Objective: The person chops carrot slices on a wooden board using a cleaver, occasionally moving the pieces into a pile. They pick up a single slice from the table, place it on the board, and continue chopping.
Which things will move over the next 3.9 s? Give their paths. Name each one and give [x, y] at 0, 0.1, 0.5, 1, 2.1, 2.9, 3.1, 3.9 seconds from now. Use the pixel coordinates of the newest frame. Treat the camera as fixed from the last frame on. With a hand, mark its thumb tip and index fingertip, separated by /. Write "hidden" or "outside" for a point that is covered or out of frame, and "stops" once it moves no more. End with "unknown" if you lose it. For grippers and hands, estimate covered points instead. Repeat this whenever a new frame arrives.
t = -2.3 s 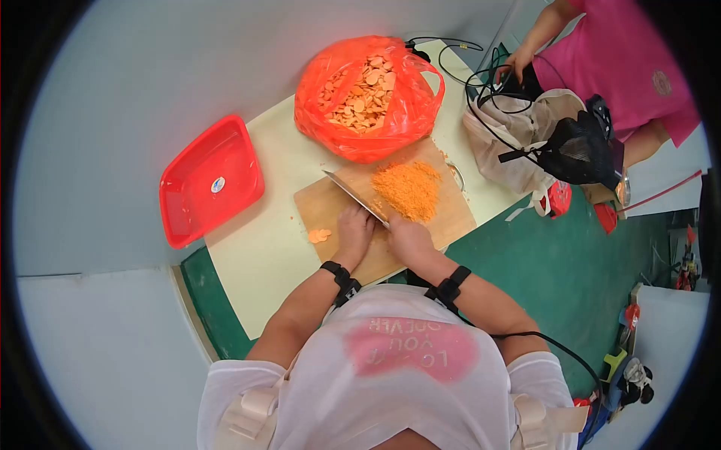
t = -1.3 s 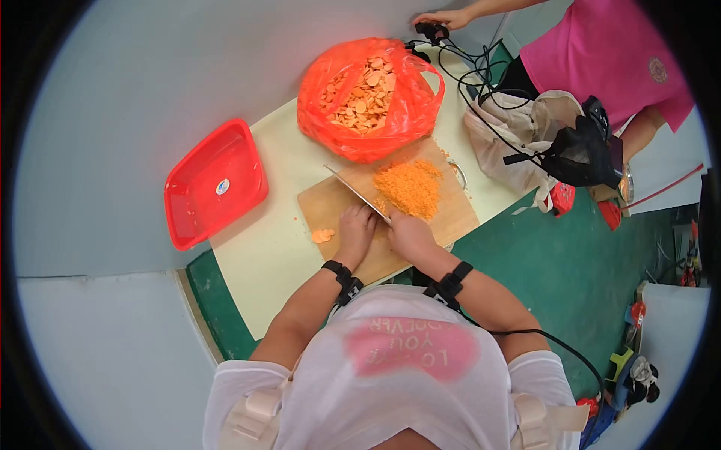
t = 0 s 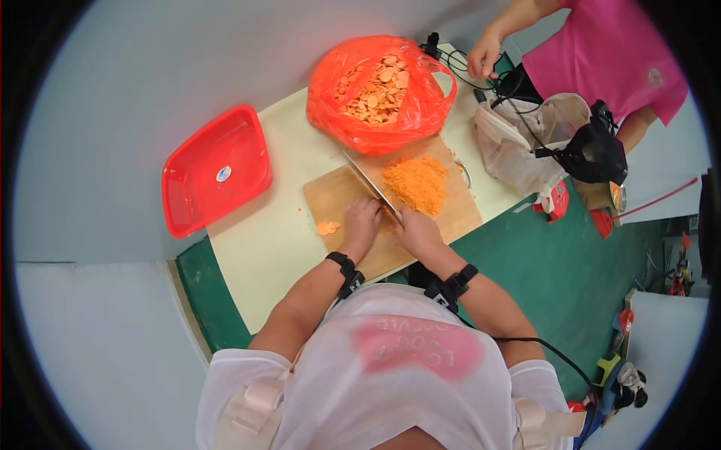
right hand: [399, 224]/[403, 219] [399, 223]/[403, 219] [395, 217]/[400, 211] [397, 219]/[401, 211] [393, 220]/[398, 214] [389, 212]/[395, 209] [392, 215]/[396, 209] [392, 220]/[397, 215]

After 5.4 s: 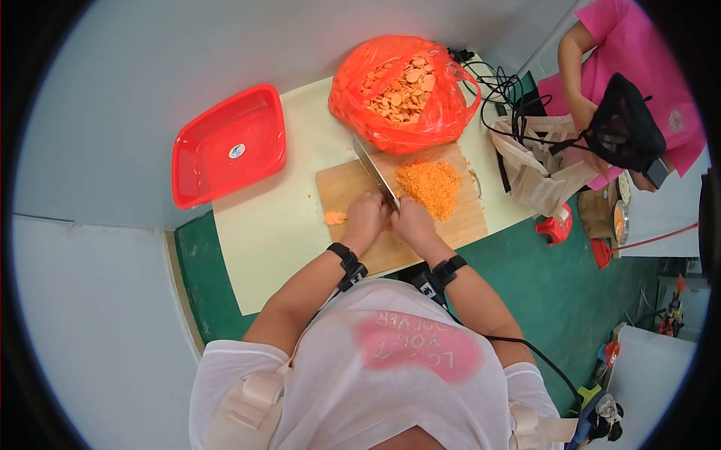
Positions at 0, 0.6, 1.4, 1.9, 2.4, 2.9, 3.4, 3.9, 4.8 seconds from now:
steel cleaver: [375, 172] [373, 172] [376, 175] [375, 174] [377, 175] [379, 177] [369, 187] [395, 176] [394, 177]
small bunch of carrot slices: [335, 217] [335, 217] [335, 217] [335, 217] [340, 216] [340, 218] [345, 212] [348, 212] [368, 213]
left hand: [385, 206]/[382, 204] [383, 204]/[381, 203] [381, 206]/[379, 205] [378, 207]/[378, 202] [335, 217]/[335, 214] [336, 225]/[332, 214] [342, 221]/[339, 207] [346, 211]/[344, 206] [365, 214]/[368, 213]

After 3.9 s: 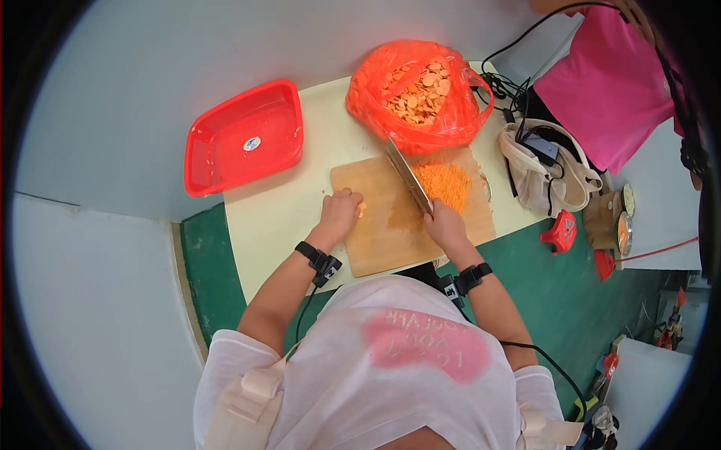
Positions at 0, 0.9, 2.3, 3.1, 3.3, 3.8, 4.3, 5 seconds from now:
steel cleaver: [409, 175] [408, 176] [411, 175] [409, 177] [394, 181] [379, 185] stops
small bunch of carrot slices: [360, 209] [381, 211] hidden hidden hidden hidden hidden hidden
left hand: [360, 208]/[358, 203] [378, 212]/[381, 210] [392, 213]/[395, 211] stops
right hand: [427, 215]/[432, 208] [427, 217]/[433, 211] [429, 215]/[435, 211] [426, 216]/[433, 212] [418, 220]/[424, 215] [408, 220]/[414, 218] stops

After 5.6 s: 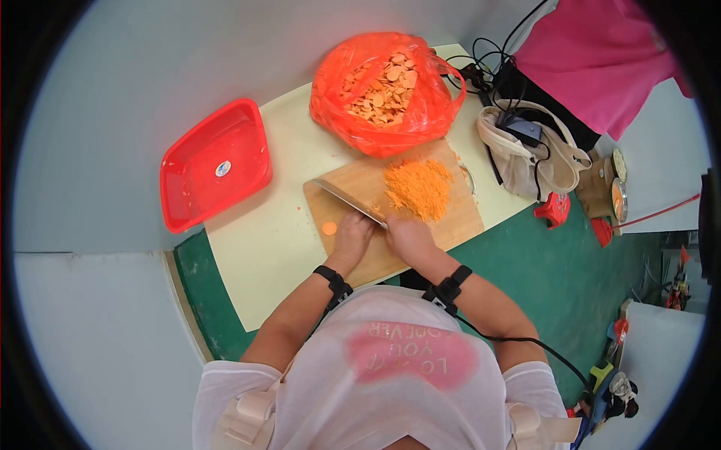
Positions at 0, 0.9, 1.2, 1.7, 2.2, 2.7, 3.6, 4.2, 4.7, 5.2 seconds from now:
steel cleaver: [351, 201] [351, 206] [350, 204] [349, 203] [346, 206] [350, 208] [353, 205] [355, 210] [364, 195] [414, 185]
left hand: [373, 225]/[375, 217] [372, 228]/[375, 219] [373, 229]/[375, 220] [374, 230]/[376, 221] [376, 231]/[376, 222] [375, 234]/[376, 224] [375, 235]/[375, 223] [373, 237]/[375, 223] [370, 234]/[372, 224] [368, 174]/[367, 170]
right hand: [393, 230]/[394, 228] [396, 235]/[397, 233] [394, 232]/[396, 230] [394, 232]/[395, 230] [391, 234]/[394, 231] [392, 236]/[394, 234] [388, 230]/[392, 227] [390, 232]/[396, 230] [399, 228]/[403, 224] [439, 234]/[443, 226]

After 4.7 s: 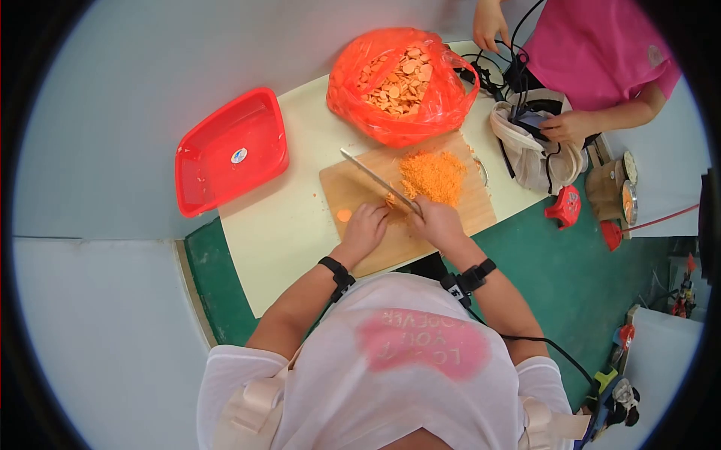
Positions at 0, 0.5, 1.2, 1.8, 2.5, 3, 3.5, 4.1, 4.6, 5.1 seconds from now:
steel cleaver: [380, 181] [429, 171] [435, 180] [431, 181] [397, 178] [408, 171] [410, 175] [404, 178] [391, 180] [384, 177]
left hand: [385, 221]/[387, 211] [384, 162]/[383, 158] [388, 184]/[387, 185] [392, 208]/[395, 199] [392, 202]/[391, 194] [353, 158]/[355, 155] [365, 170]/[362, 168] [392, 202]/[393, 194] stops
right hand: [414, 214]/[417, 211] [453, 221]/[457, 213] [460, 228]/[463, 219] [456, 227]/[460, 219] [428, 217]/[431, 212] [436, 213]/[439, 206] [437, 218]/[442, 215] [433, 219]/[437, 218] [416, 218]/[421, 215] [403, 213]/[408, 211]

